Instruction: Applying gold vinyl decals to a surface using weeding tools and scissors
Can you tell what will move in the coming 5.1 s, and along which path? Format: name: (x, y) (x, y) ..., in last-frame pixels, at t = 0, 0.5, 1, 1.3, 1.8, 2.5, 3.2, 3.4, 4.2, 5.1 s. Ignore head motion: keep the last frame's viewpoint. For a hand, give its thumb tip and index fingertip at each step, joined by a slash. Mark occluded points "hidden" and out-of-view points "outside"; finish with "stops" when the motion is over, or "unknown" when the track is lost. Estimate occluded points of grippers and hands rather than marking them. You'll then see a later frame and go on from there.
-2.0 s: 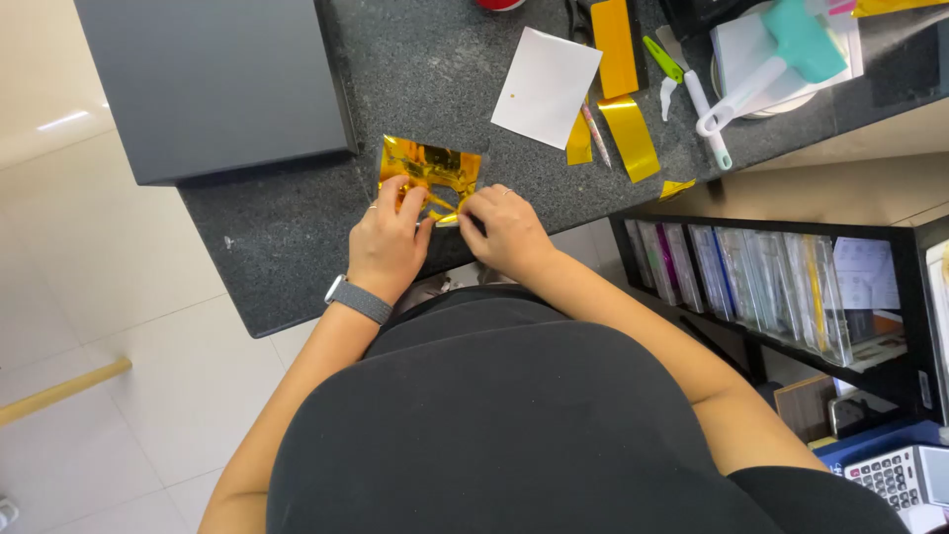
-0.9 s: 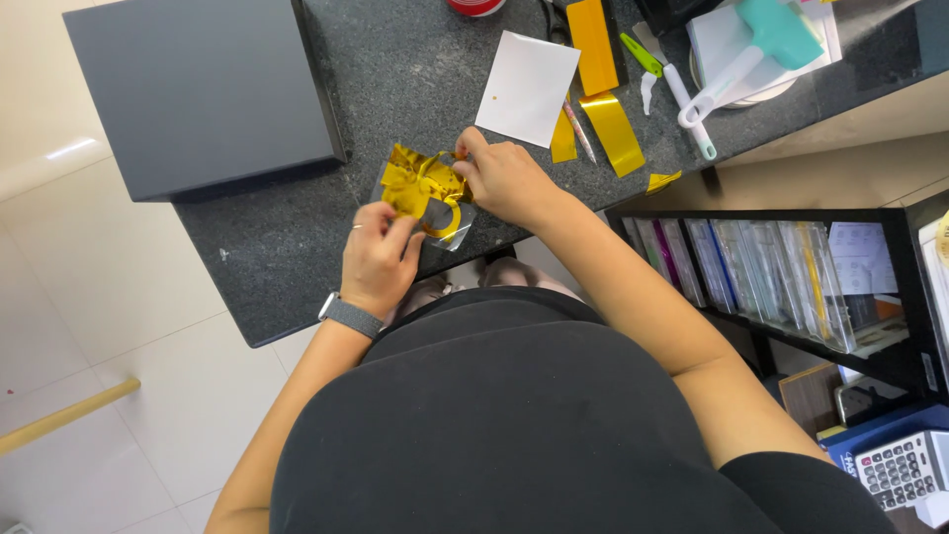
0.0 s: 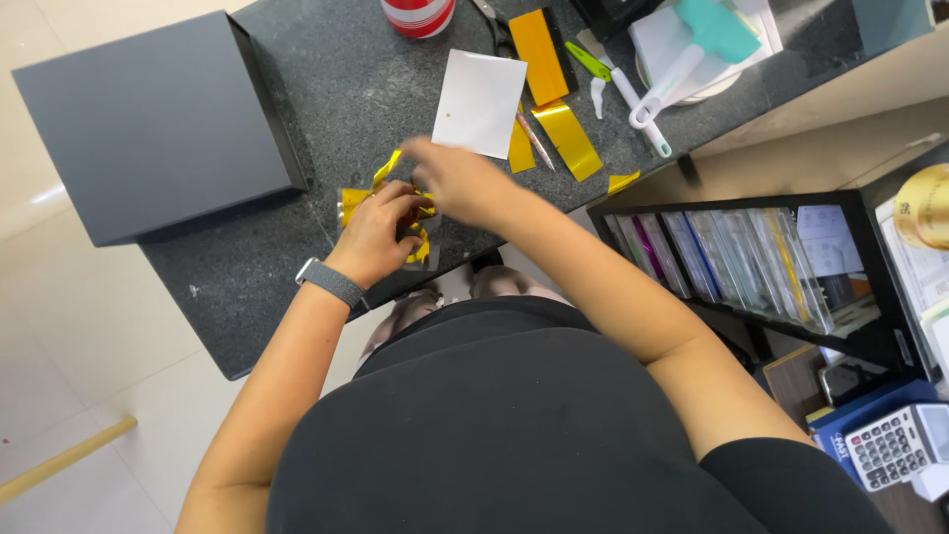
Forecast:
black-handled scissors: (497, 27) (497, 27) (497, 27) (497, 27) (524, 23) (448, 193) (461, 173) (467, 184) (439, 196) (439, 196)
white square backing paper: (479, 104) (491, 93) (521, 92) (498, 116) (488, 117) stops
orange squeegee with black edge: (541, 56) (540, 39) (547, 54) (551, 63) (559, 80) stops
wide gold vinyl strip: (568, 139) (568, 147) (582, 162) (586, 185) hidden hidden hidden hidden hidden hidden
pink weeding pen: (535, 139) (535, 139) (535, 139) (529, 168) (534, 177) hidden hidden hidden hidden hidden
left hand: (422, 242)/(427, 206) (412, 240)/(423, 200) (413, 235)/(404, 187) (412, 233)/(408, 184) (418, 240)/(409, 185) (417, 240)/(416, 189) (418, 243)/(412, 185) (416, 244)/(417, 190) (408, 242)/(428, 221) (433, 251)/(440, 244)
right hand: (417, 170)/(403, 155) (537, 61)/(561, 2) (528, 68)/outside (494, 85)/(511, 9) (547, 44)/(543, 23) (487, 211)/(470, 175) (501, 185)/(486, 165) (502, 202)/(490, 176) (412, 95)/(415, 98) (330, 191)/(341, 190)

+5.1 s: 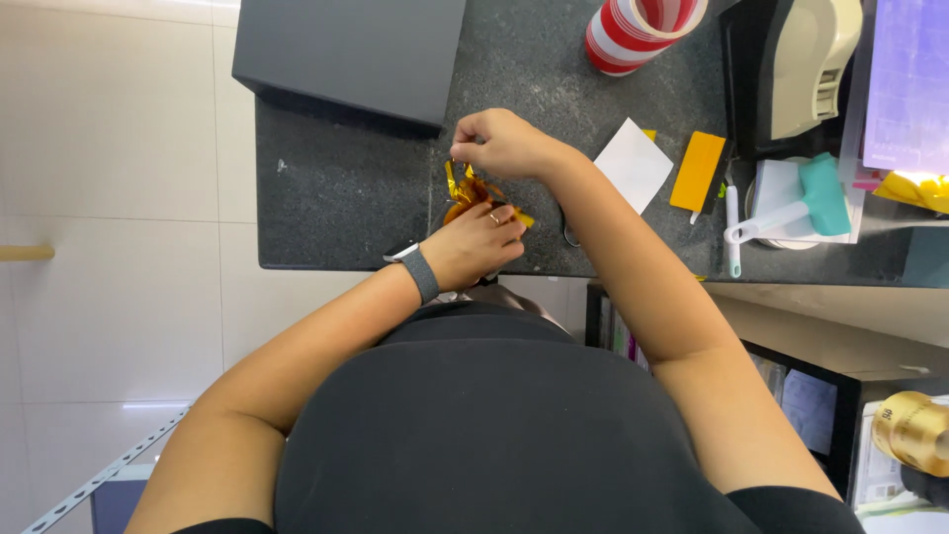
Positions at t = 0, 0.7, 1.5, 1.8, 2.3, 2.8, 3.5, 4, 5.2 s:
gold vinyl decal sheet on clear backing: (483, 208) (504, 205) (511, 208) (513, 212) (509, 210) (511, 207) (514, 228) (519, 239) (523, 261)
left hand: (503, 251)/(517, 248) (465, 223)/(455, 205) (471, 190)/(470, 173) (466, 200)/(483, 181) (471, 212)/(497, 195) (473, 215)/(479, 191) (493, 237)/(475, 202) (489, 237)/(478, 200) (500, 258)/(521, 212)
right hand: (455, 151)/(461, 155) (481, 145)/(489, 152) (509, 140)/(535, 141) (504, 137)/(522, 137) (504, 128)/(508, 126) (505, 140)/(505, 142) (487, 160)/(503, 148) (488, 160)/(490, 148) (586, 184)/(550, 133)

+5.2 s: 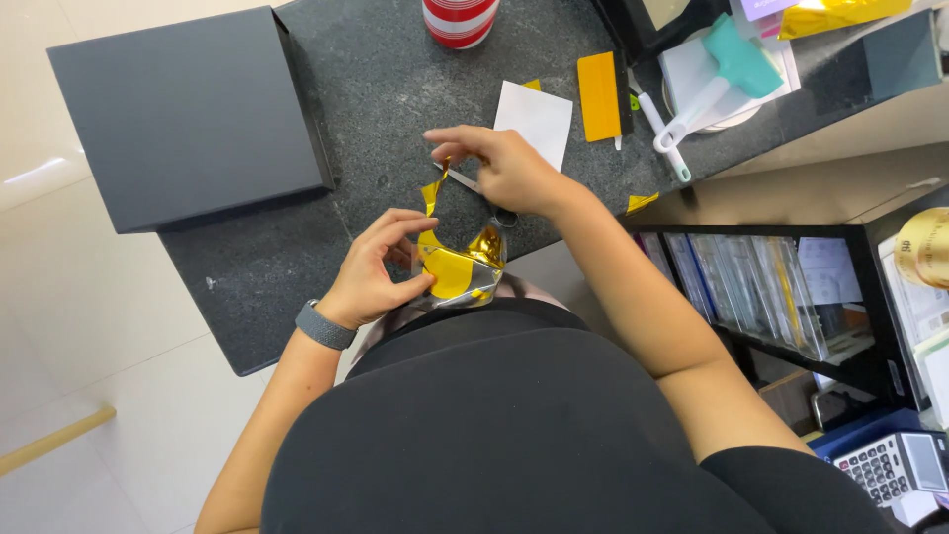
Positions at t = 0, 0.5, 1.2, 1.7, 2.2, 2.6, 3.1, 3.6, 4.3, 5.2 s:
gold vinyl decal sheet on clear backing: (461, 267) (454, 250) (460, 241) (458, 250) (452, 259) (463, 266) (473, 267) (514, 267) (490, 218) (441, 221)
black-handled scissors: (483, 194) (483, 194) (483, 194) (490, 192) (499, 239) (487, 241) (508, 210) (518, 214) stops
thin gold vinyl scrap: (443, 171) (653, 196) (656, 189) stops
bow-shaped gold vinyl scrap: (430, 194) (424, 180) (430, 170) (419, 179) (411, 194) (432, 192) (425, 180) (508, 196) (626, 200) (628, 200)
left hand: (437, 275)/(437, 222) (428, 263)/(420, 200) (429, 254)/(423, 189) (426, 266)/(413, 192) (420, 275)/(415, 199) (436, 274)/(436, 199) (436, 274)/(427, 186) (472, 264)/(506, 184) (450, 233)/(457, 153) (428, 258)/(380, 192)
right hand: (488, 166)/(427, 136) (645, 204)/(666, 142) (632, 207)/(682, 166) (511, 215)/(506, 190) (535, 266)/(521, 236) (522, 260)/(506, 240) (528, 231)/(521, 205) (510, 200)/(511, 193) (636, 202)/(656, 201) (490, 199)/(503, 178)

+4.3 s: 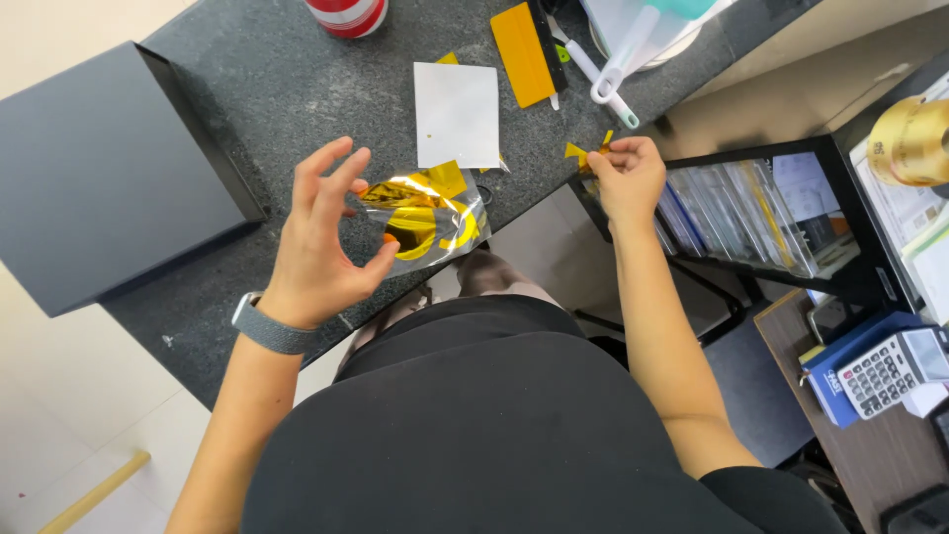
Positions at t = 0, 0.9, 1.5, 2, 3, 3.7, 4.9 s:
gold vinyl decal sheet on clear backing: (423, 217) (383, 226) (380, 218) (359, 225) (346, 229) (360, 236) (365, 246)
left hand: (388, 239)/(367, 160) (372, 270)/(300, 217) (333, 254)/(328, 242) (330, 255)/(334, 249) (340, 254)/(342, 254) (336, 252)/(338, 263) (337, 248)/(322, 236)
right hand: (591, 153)/(611, 148) (434, 187)/(443, 161) (418, 171)/(430, 151) (373, 192)/(367, 193) (343, 252)/(354, 252) (345, 233)/(351, 234) (341, 221)/(351, 221)

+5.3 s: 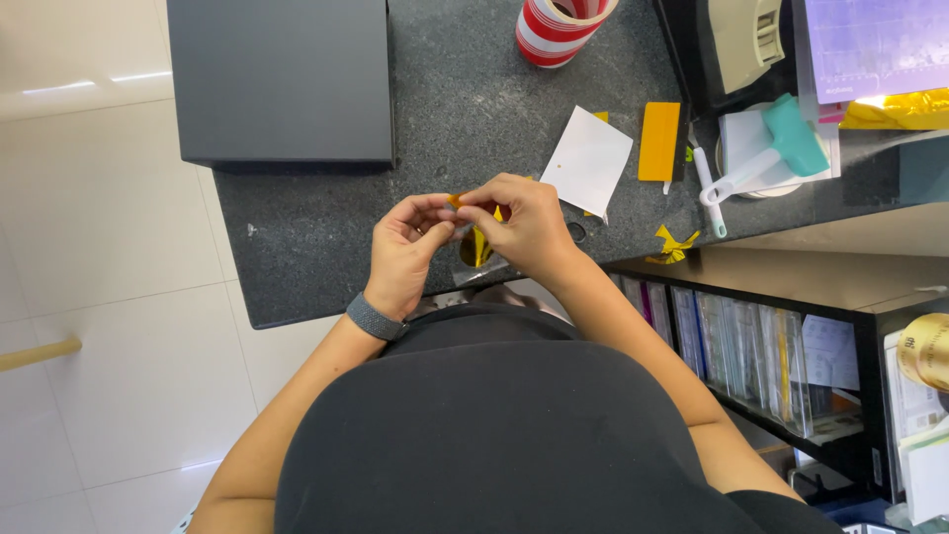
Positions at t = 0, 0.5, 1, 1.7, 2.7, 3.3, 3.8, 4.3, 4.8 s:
gold vinyl decal sheet on clear backing: (479, 236) (483, 234) (485, 187) (506, 175) (500, 189) (502, 185) stops
left hand: (453, 224)/(446, 198) (455, 219)/(457, 198) (455, 213)/(457, 210) stops
right hand: (459, 207)/(461, 200) (463, 202)/(467, 206) (465, 203)/(471, 207) (483, 195)/(487, 198) (490, 187)/(496, 192) (493, 184)/(498, 189) (495, 186)/(500, 188) (498, 184)/(497, 184) (490, 185)/(498, 182)

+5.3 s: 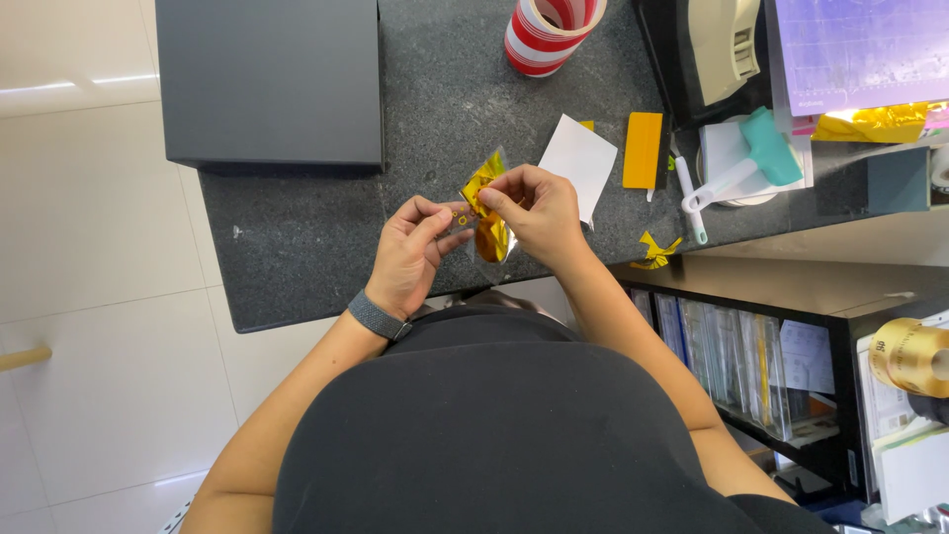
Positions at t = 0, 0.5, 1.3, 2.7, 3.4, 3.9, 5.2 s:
gold vinyl decal sheet on clear backing: (489, 206) (491, 207) (493, 201) (495, 224) (482, 199) (478, 197) (475, 193)
right hand: (481, 190)/(488, 189) (482, 190)/(491, 190) (481, 193)/(495, 191) (474, 205)/(485, 190) (465, 209)/(473, 207) stops

